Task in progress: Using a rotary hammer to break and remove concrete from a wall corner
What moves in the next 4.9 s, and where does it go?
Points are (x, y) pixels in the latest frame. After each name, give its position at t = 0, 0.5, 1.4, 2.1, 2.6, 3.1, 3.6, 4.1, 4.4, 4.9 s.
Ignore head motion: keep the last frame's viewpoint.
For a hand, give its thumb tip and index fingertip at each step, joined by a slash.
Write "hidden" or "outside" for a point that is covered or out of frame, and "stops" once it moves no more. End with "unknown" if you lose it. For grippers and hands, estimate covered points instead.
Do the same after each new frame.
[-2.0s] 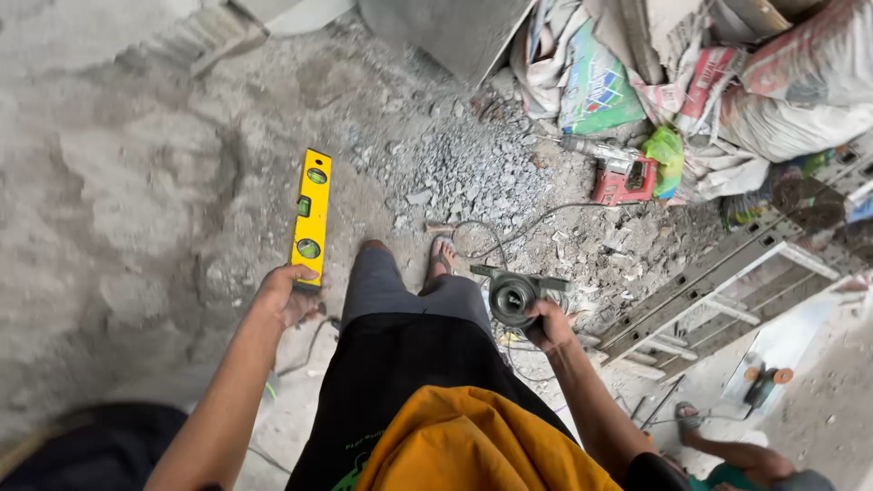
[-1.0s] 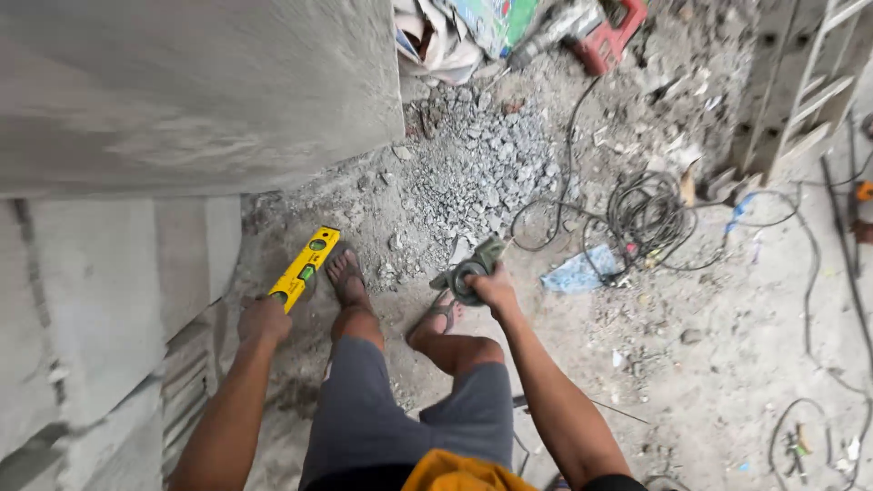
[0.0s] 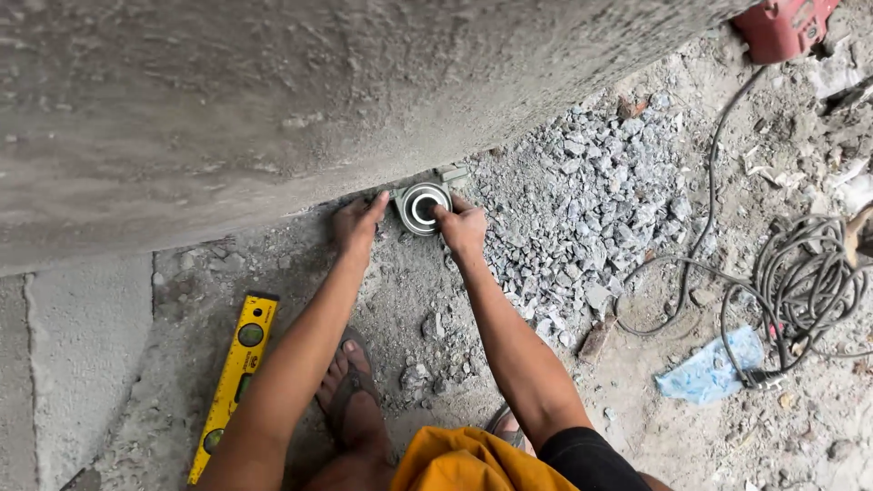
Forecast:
green metal pillow block bearing: (424, 206) (420, 202) (424, 207) (424, 207) (424, 207) (424, 205) (423, 206) (423, 204) (419, 202) (517, 242)
left hand: (389, 196)/(382, 205) (388, 184)/(378, 200) (378, 192)/(383, 200) (378, 192)/(379, 195) (377, 190)/(376, 195) (376, 190)/(377, 195) (375, 190)/(376, 196) (377, 187)/(377, 194) (369, 190)/(370, 199) (278, 343)/(227, 317)
right hand: (425, 210)/(437, 196) (420, 203)/(434, 191) (470, 233)/(472, 229) (466, 238)/(467, 235) (454, 226)/(459, 225) (441, 213)/(446, 213) (440, 212)/(443, 213) (446, 215)/(445, 217) (436, 211)/(445, 208) (540, 250)/(531, 253)

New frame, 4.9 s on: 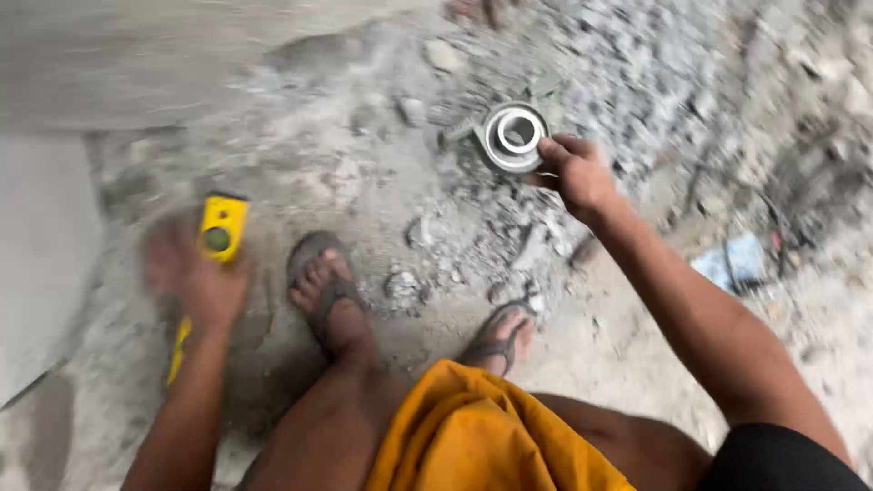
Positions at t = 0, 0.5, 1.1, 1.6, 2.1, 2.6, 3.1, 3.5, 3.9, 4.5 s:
green metal pillow block bearing: (513, 134) (613, 325) (615, 331) (615, 331) (615, 331) hidden hidden hidden hidden hidden
red and grey rotary hammer: outside outside outside outside outside outside outside (846, 20) (681, 208) (638, 241)
left hand: (244, 252)/(179, 222) (275, 222)/(211, 190) (466, 156)/(443, 115) (524, 202)/(525, 174) (587, 89)/(559, 38) (452, 146)/(438, 118) (421, 424)/(373, 410) (639, 230)/(598, 179) (569, 163)/(576, 153) (544, 136)/(521, 158)
right hand: (540, 142)/(529, 147) (631, 335)/(628, 350) (593, 407)/(599, 390) (567, 387)/(563, 374) (705, 193)/(705, 163) outside outside (782, 32)/outside (762, 187)/(779, 139) (658, 247)/(643, 210)

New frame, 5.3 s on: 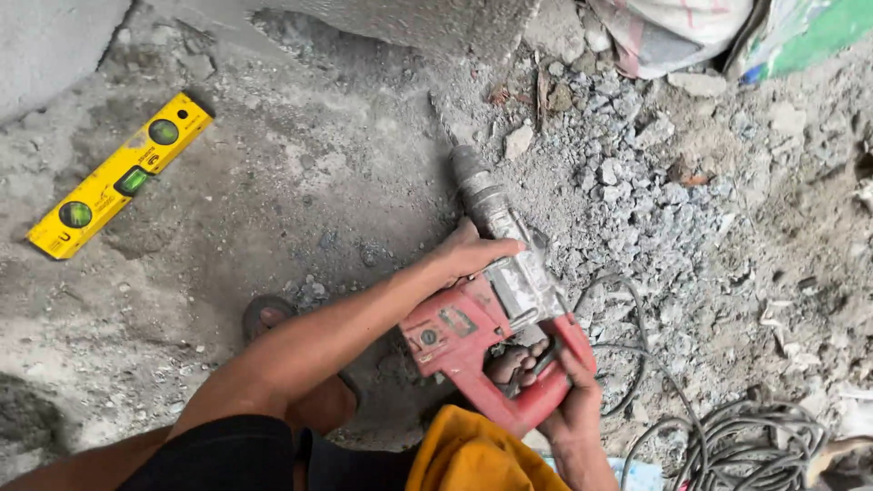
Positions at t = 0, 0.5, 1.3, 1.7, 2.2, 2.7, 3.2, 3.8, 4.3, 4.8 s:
red and grey rotary hammer: (507, 300) (551, 268) (590, 201) (576, 154) (538, 313) (487, 301) (460, 275) (481, 259) (524, 259) (525, 182)
left hand: (521, 245)/(486, 222) (535, 235)/(539, 237) (560, 174)/(556, 192) (534, 144)/(542, 165) (541, 292)/(532, 289) (512, 281)/(486, 273) (485, 262)/(438, 270) (493, 228)/(473, 232) (523, 218)/(510, 230) (497, 156)/(503, 165)
right hand: (557, 352)/(567, 316) (604, 307)/(586, 283) (674, 206)/(638, 223) (635, 170)/(637, 157) (598, 371)/(578, 354) (536, 353)/(539, 317) (501, 329)/(488, 329) (535, 305)/(523, 295) (594, 292)/(577, 295) (591, 203)/(576, 183)

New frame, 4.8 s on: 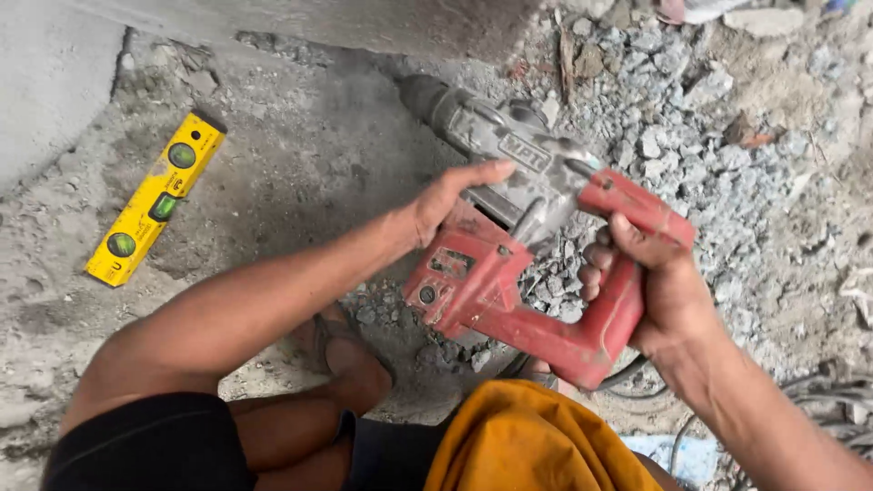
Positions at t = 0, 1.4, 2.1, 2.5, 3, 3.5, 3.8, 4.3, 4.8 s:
red and grey rotary hammer: (529, 211) (552, 290) (502, 281) (577, 324) (572, 289) (524, 283) (524, 279) (505, 260) (563, 302)
left hand: (502, 169)/(515, 164) (572, 256)/(564, 261) (538, 251)/(493, 237) (593, 293)/(574, 297) (587, 228)/(578, 262) (574, 249)/(512, 239) (570, 249)/(502, 237) (564, 243)/(508, 219) (584, 278)/(559, 273)
right hand: (610, 222)/(593, 194) (627, 323)/(618, 310) (562, 310)/(548, 311) (649, 386)/(640, 345) (687, 322)/(651, 289) (593, 325)/(566, 330) (591, 322)/(567, 329) (557, 301)/(546, 296) (624, 363)/(607, 366)

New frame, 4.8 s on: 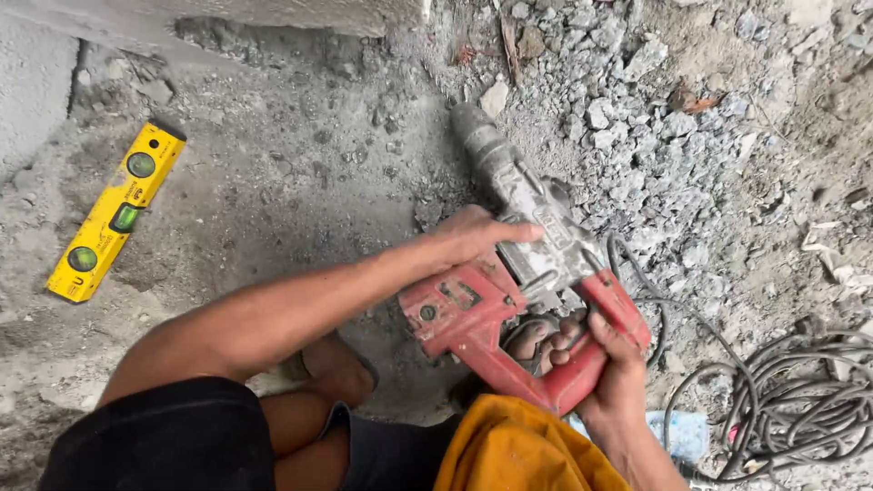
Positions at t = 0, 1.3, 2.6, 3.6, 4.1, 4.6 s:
red and grey rotary hammer: (525, 266) (573, 247) (550, 259) (699, 71) outside (666, 62)
left hand: (538, 234)/(521, 241) (579, 211)/(555, 246) (555, 222)/(529, 255) (635, 13)/(649, 81) outside/(644, 19) outside/(620, 30)
right hand: (590, 320)/(576, 327) (661, 299)/(638, 293) (626, 317)/(608, 297) outside/(870, 54) unknown

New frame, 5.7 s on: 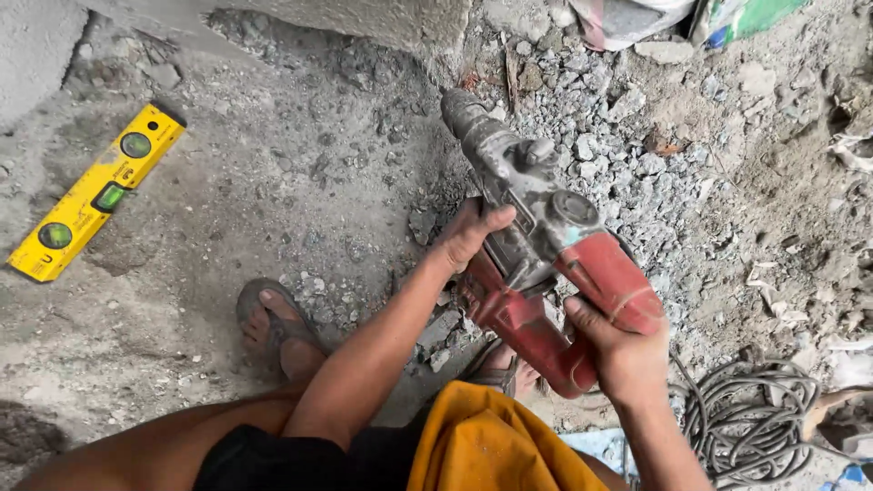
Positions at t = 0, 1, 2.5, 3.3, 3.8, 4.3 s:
red and grey rotary hammer: (546, 245) (381, 287) (261, 244) (266, 220) (308, 233) (224, 271)
left hand: (506, 218)/(524, 206) (301, 302)/(352, 282) (189, 276)/(202, 279) (218, 266)/(221, 269) (275, 288)/(268, 290) (159, 318)/(184, 318)
right hand: (565, 307)/(584, 284) (297, 387)/(327, 320) (318, 134)/(306, 156) (276, 143)/(324, 151) (353, 166)/(352, 145) (222, 183)/(242, 182)

